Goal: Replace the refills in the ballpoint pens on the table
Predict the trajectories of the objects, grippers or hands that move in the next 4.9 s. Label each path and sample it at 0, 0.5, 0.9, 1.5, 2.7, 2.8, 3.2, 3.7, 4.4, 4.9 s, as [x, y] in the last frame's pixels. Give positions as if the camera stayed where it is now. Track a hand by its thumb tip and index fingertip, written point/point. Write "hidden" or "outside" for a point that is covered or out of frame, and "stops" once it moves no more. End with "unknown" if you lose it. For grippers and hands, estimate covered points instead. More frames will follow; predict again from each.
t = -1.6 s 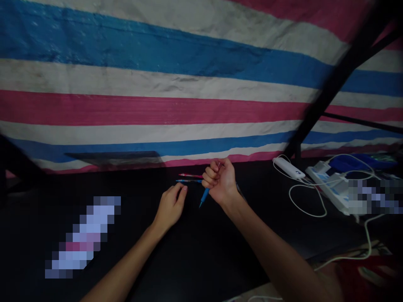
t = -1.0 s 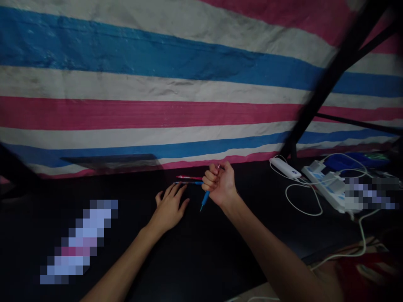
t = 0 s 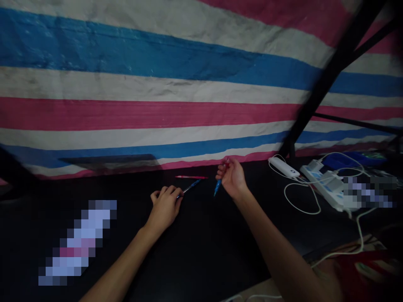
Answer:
pen with blue grip and pink top: [221, 177] [242, 191] [243, 194] hidden [240, 193] stops
blue ballpoint pen: [189, 189] [188, 194] [190, 194] [193, 179] [187, 188] [187, 188] [191, 186] [189, 196] [184, 201] [191, 188]
left hand: [180, 198]/[184, 196] [181, 200]/[186, 197] [184, 198]/[183, 196] [178, 191]/[174, 192] [181, 193]/[178, 187] [181, 192]/[178, 186] [180, 191]/[177, 186] [175, 196]/[179, 194] [176, 197]/[169, 205] [179, 193]/[179, 188]
right hand: [229, 158]/[225, 162] [235, 177]/[237, 179] [233, 180]/[234, 182] [214, 180]/[213, 180] [201, 186]/[199, 190] [202, 185]/[201, 193] [204, 186]/[202, 183] [196, 199]/[194, 204] [192, 206]/[190, 205] [201, 185]/[203, 193]

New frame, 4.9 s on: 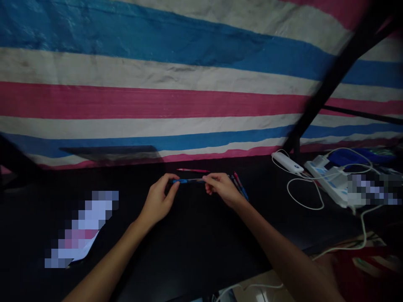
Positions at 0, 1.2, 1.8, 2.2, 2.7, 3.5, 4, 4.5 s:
left hand: [180, 185]/[180, 180] [179, 183]/[178, 179] [179, 182]/[178, 181] [174, 179]/[173, 177] [175, 180]/[172, 175] [185, 188]/[183, 184] [184, 188]/[180, 185] [183, 186]/[179, 183]
right hand: [202, 178]/[204, 186] [203, 178]/[203, 180] [207, 178]/[209, 170] [214, 171]/[215, 164] [220, 166]/[222, 162] [211, 173]/[211, 168] [210, 169]/[212, 183] [209, 172]/[206, 173]

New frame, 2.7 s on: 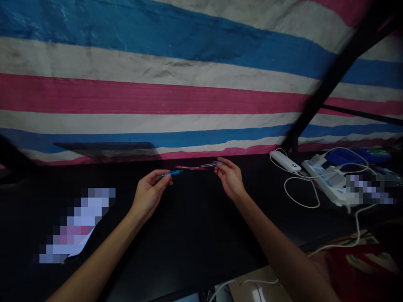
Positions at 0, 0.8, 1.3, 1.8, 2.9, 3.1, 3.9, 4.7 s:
blue ballpoint pen: [189, 169] [192, 176] [192, 178] [191, 178] [191, 177] [191, 177] [192, 181] [193, 187]
left hand: [172, 177]/[170, 172] [182, 185]/[180, 181] [181, 185]/[177, 182] [180, 183]/[176, 180] [179, 182]/[176, 179] [179, 183]/[177, 180] [182, 186]/[179, 184] [196, 197]/[190, 207]
right hand: [218, 164]/[219, 160] [208, 170]/[209, 166] [208, 167]/[209, 180] [207, 169]/[204, 171] [204, 177]/[204, 168] [205, 174]/[203, 169] [206, 175]/[210, 181] [197, 181]/[195, 179]

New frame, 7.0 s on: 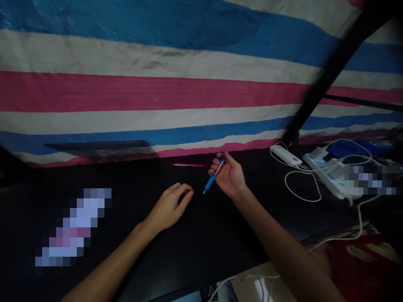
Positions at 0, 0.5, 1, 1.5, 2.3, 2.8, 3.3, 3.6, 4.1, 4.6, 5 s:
blue ballpoint pen: [214, 175] [224, 178] [222, 182] [222, 182] [223, 178] [238, 171] [250, 176] [248, 182] [241, 183] stops
left hand: [192, 194]/[195, 194] [191, 192]/[193, 194] [191, 193]/[193, 195] [192, 193]/[193, 195] [172, 174]/[185, 179] [176, 177]/[185, 183] [178, 178]/[186, 185] [180, 180]/[187, 185] [180, 180]/[187, 186] [185, 182]/[190, 189] [187, 184]/[191, 190]
right hand: [225, 152]/[221, 157] [237, 150]/[232, 167] [228, 154]/[229, 169] [226, 157]/[229, 168] [229, 153]/[226, 160] [246, 150]/[243, 158] [238, 165]/[239, 165] [239, 170]/[241, 166] [234, 170]/[234, 167] [205, 173]/[201, 162] [202, 174]/[198, 171]

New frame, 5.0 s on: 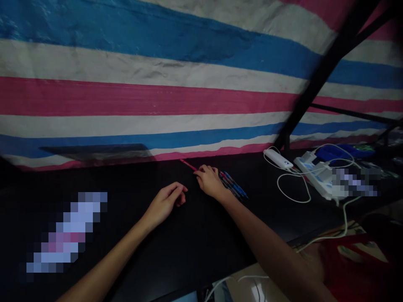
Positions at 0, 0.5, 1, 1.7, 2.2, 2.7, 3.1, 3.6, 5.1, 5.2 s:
pink ballpoint pen: [193, 168] [203, 171] [182, 184] [180, 177] [182, 189] [177, 194] [176, 192] [178, 191] [183, 179] [183, 179]
left hand: [183, 187]/[187, 193] [184, 189]/[185, 184] [174, 184]/[176, 182] [173, 183]/[170, 176] [176, 190]/[175, 190] [170, 192]/[165, 198] [169, 191]/[165, 196] [170, 190]/[165, 195] [174, 183]/[175, 183] [172, 181]/[173, 184]
right hand: [198, 178]/[195, 175] [199, 172]/[199, 172] [188, 185]/[186, 182] [199, 177]/[197, 175] [193, 193]/[190, 197] [188, 197]/[183, 195] [186, 192]/[186, 197] [184, 192]/[187, 191] [198, 176]/[201, 169] [196, 178]/[202, 164]

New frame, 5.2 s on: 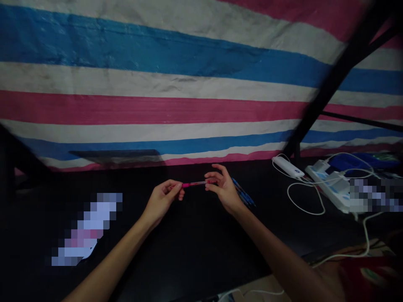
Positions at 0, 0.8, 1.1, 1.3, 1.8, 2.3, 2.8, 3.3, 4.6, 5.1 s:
pink ballpoint pen: [193, 184] [193, 180] [191, 177] [191, 177] [192, 180] [194, 188] [194, 185] [193, 185] [195, 195] [196, 198]
left hand: [183, 185]/[183, 188] [179, 183]/[178, 182] [174, 180]/[173, 179] [173, 180]/[173, 178] [177, 183]/[177, 181] [187, 190]/[184, 187] [186, 189]/[184, 185] [185, 189]/[184, 186] [197, 201]/[195, 208] [190, 204]/[192, 208]
right hand: [206, 183]/[211, 169] [212, 178]/[216, 173] [218, 174]/[223, 168] [219, 173]/[224, 167] [213, 178]/[217, 171] [207, 179]/[209, 182] [207, 181]/[207, 189] [210, 179]/[210, 190] [199, 192]/[197, 187] [192, 198]/[203, 214]

